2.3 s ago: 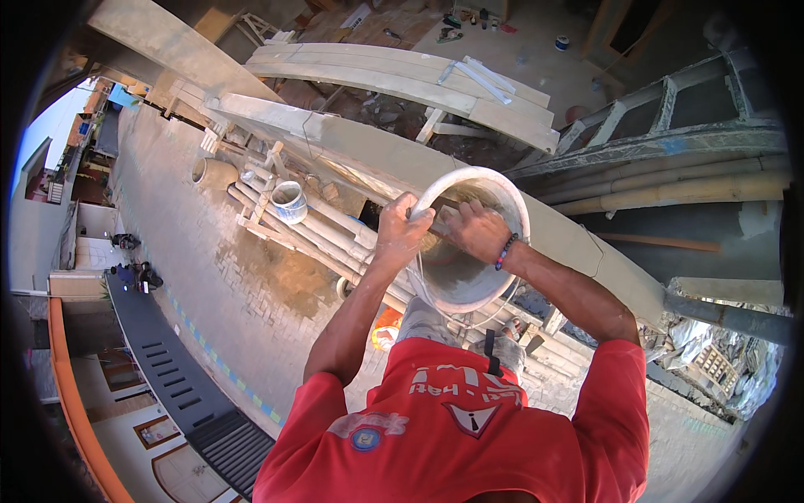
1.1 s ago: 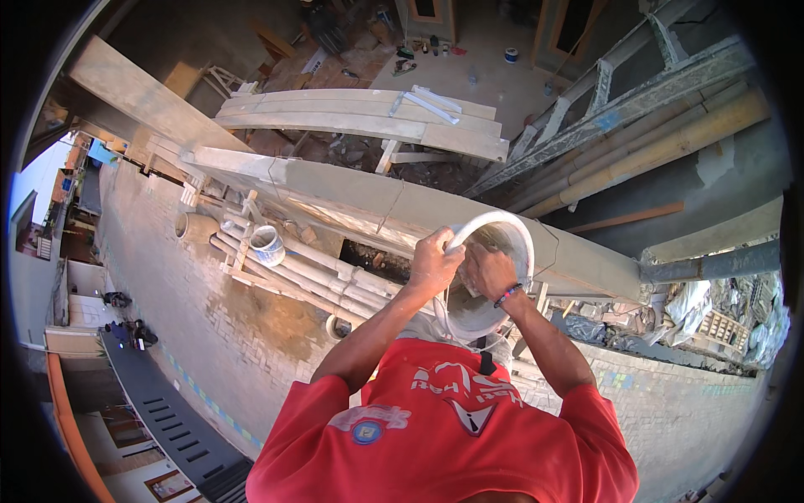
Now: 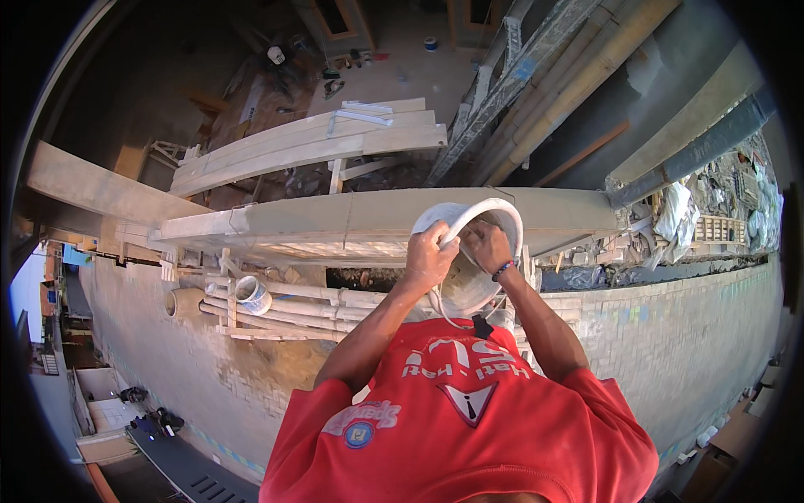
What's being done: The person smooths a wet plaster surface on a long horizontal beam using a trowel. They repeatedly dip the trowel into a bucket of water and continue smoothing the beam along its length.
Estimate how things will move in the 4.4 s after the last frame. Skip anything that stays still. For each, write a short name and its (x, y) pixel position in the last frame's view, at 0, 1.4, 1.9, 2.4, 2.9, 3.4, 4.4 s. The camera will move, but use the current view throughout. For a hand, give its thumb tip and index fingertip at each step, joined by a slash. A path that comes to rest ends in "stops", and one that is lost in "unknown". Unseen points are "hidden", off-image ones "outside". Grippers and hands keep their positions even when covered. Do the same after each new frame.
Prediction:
white plastic bucket: (465, 255) (466, 218) (387, 269) (356, 311) (358, 313) (361, 312) (369, 315)
rectangular plastering trowel: (470, 249) (502, 248) (510, 239) (471, 231) (461, 225) (480, 222) (484, 236)
left hand: (457, 239)/(445, 241) (424, 205)/(417, 218) (348, 277)/(345, 291) (320, 321)/(317, 333) (323, 322)/(320, 335) (326, 320)/(323, 332) (335, 323)/(330, 333)
right hand: (471, 235)/(472, 228) (526, 247)/(506, 236) (529, 245)/(512, 238) (473, 237)/(479, 232) (461, 238)/(472, 228) (477, 234)/(491, 224) (486, 242)/(499, 235)

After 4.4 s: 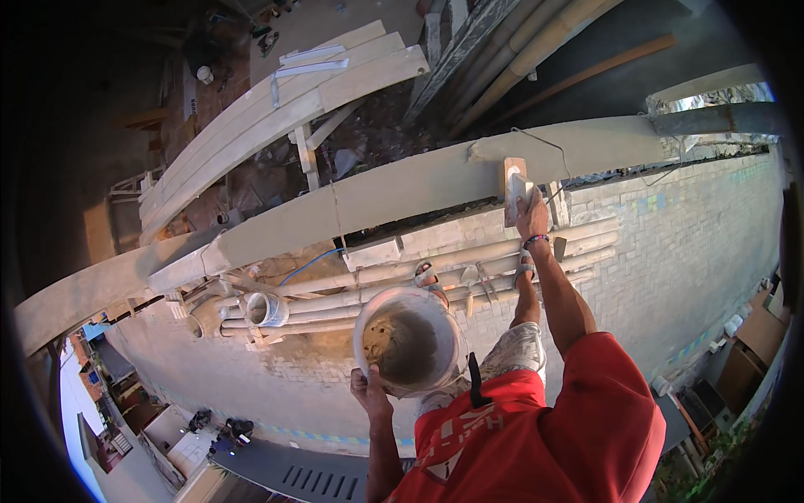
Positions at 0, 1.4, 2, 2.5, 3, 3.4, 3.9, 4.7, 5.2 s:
rectangular plastering trowel: (515, 191) (430, 200) (492, 170) (468, 188) (423, 187) (493, 159) (408, 199) (490, 177) (469, 170)
right hand: (520, 200)/(534, 186) (446, 207)/(453, 187) (494, 181)/(507, 166) (464, 198)/(469, 186) (427, 210)/(435, 192) (488, 173)/(502, 160) (423, 207)/(430, 186) (493, 188)/(507, 174) (478, 186)/(489, 169)

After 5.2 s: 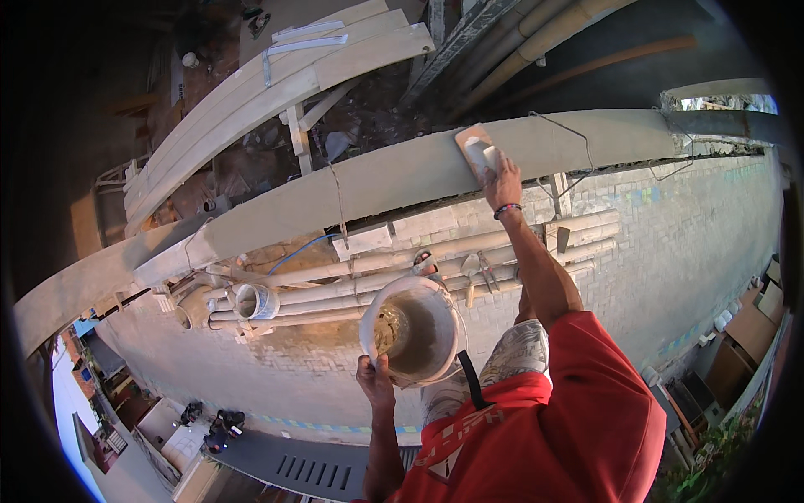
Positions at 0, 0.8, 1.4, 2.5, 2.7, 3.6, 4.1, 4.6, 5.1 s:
white plastic bucket: (410, 329) (416, 321) (416, 318) (375, 319) (365, 326) (368, 323) (364, 324) (358, 320) (368, 319)
rectangular plastering trowel: (480, 155) (553, 154) (543, 156) (405, 164) (404, 153) (427, 151) (465, 160) (421, 179) (372, 191)
left hand: (384, 357)/(381, 367) (390, 347)/(386, 359) (390, 344)/(386, 355) (360, 345)/(359, 356) (350, 351)/(352, 359) (350, 350)/(350, 360) (347, 347)/(346, 359) (341, 344)/(339, 353) (348, 339)/(345, 350)
right hand: (489, 171)/(501, 154) (551, 162)/(565, 158) (549, 168)/(561, 155) (412, 162)/(410, 143) (408, 150)/(406, 135) (433, 161)/(444, 141) (469, 169)/(478, 157) (430, 193)/(442, 177) (390, 203)/(398, 182)

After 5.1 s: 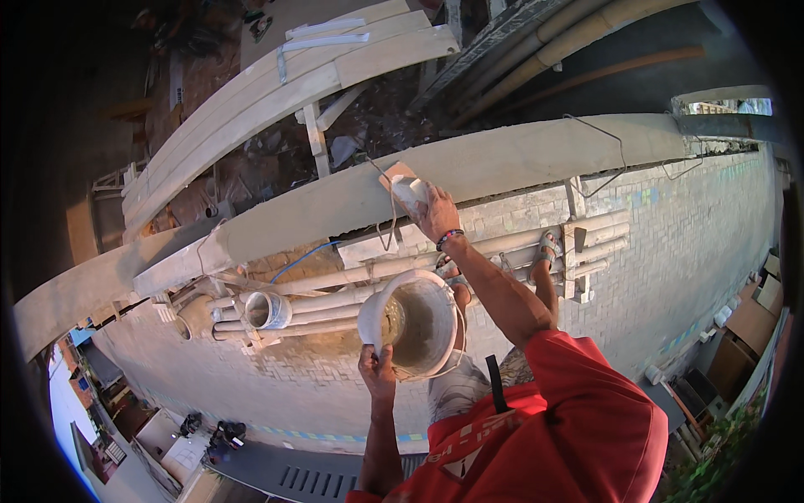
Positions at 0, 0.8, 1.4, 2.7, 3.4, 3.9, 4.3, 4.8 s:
white plastic bucket: (410, 324) (408, 323) (434, 313) (464, 306) (466, 300) (503, 296) (505, 294) (517, 294)
rectangular plastering trowel: (407, 190) (444, 183) (440, 192) (544, 210) (618, 217) (600, 179) (591, 180) (595, 147)
bent metal rod clamp: (621, 145) (621, 145) (621, 145) (621, 145) (621, 145) (610, 146) (578, 144) (571, 144)
left hand: (389, 346)/(386, 358) (387, 346)/(380, 360) (408, 333)/(403, 344) (439, 327)/(429, 338) (442, 321)/(432, 330) (480, 313)/(468, 323) (484, 309)/(472, 319) (498, 309)/(487, 318)
right hand: (426, 203)/(433, 181) (458, 194)/(467, 173) (462, 201)/(469, 179) (555, 218)/(546, 211) (623, 234)/(615, 220) (607, 192)/(600, 180) (604, 197)/(593, 185) (595, 159)/(606, 150)

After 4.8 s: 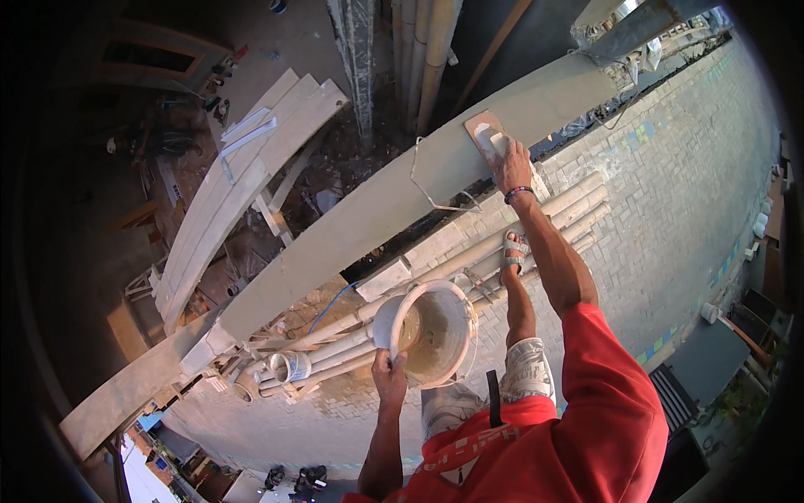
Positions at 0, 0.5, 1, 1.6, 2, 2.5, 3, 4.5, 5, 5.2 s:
white plastic bucket: (426, 332) (427, 325) (430, 319) (435, 322) (445, 312) (451, 315) (453, 314) (462, 302) (468, 302) (476, 301)
rectangular plastering trowel: (491, 142) (534, 147) (474, 139) (543, 107) (500, 118) (553, 105) (449, 159) (450, 147) (535, 99) (468, 144)
left hand: (404, 351)/(398, 360) (406, 345)/(401, 354) (411, 340)/(405, 349) (419, 342)/(415, 351) (424, 336)/(418, 345) (433, 336)/(427, 345) (437, 335)/(431, 346) (444, 324)/(438, 331) (454, 323)/(446, 332) (458, 321)/(449, 330)
right hand: (496, 154)/(506, 138) (538, 164)/(549, 146) (484, 158)/(489, 139) (550, 119)/(560, 104) (504, 133)/(514, 119) (556, 112)/(565, 102) (456, 177)/(466, 160) (466, 164)/(468, 148) (547, 116)/(554, 98) (482, 163)/(485, 144)

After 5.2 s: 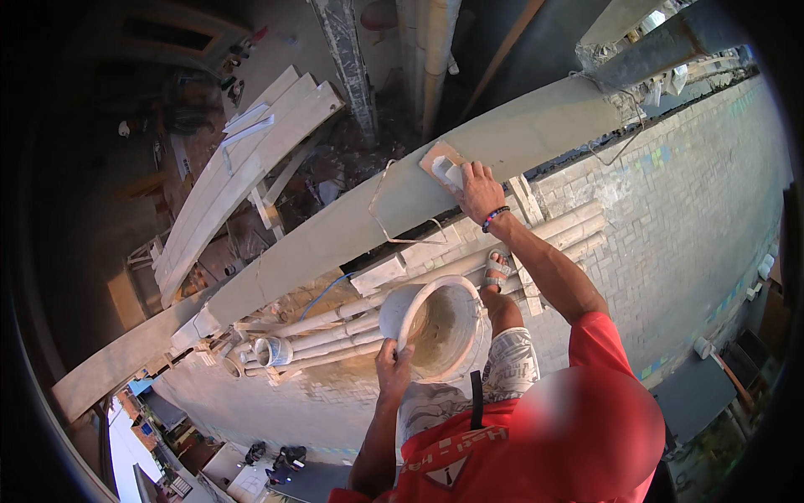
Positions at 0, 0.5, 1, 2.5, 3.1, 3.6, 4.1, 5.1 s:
white plastic bucket: (432, 328) (425, 332) (409, 341) (331, 372) (315, 372) (310, 372) (289, 378) (256, 380)
rectangular plastering trowel: (446, 169) (590, 111) (402, 285) (313, 245) (320, 236) (378, 218) (336, 287) (567, 319)
left hand: (410, 345)/(401, 352) (407, 350)/(401, 358) (390, 359)/(385, 365) (321, 390)/(321, 397) (305, 392)/(307, 399) (303, 390)/(306, 395) (281, 401)/(285, 407) (243, 401)/(248, 406)
right hand: (459, 190)/(465, 169) (594, 117)/(607, 112) (414, 287)/(412, 270) (323, 259)/(328, 242) (326, 250)/(331, 237) (378, 228)/(392, 219) (346, 286)/(335, 283) (575, 325)/(567, 323)

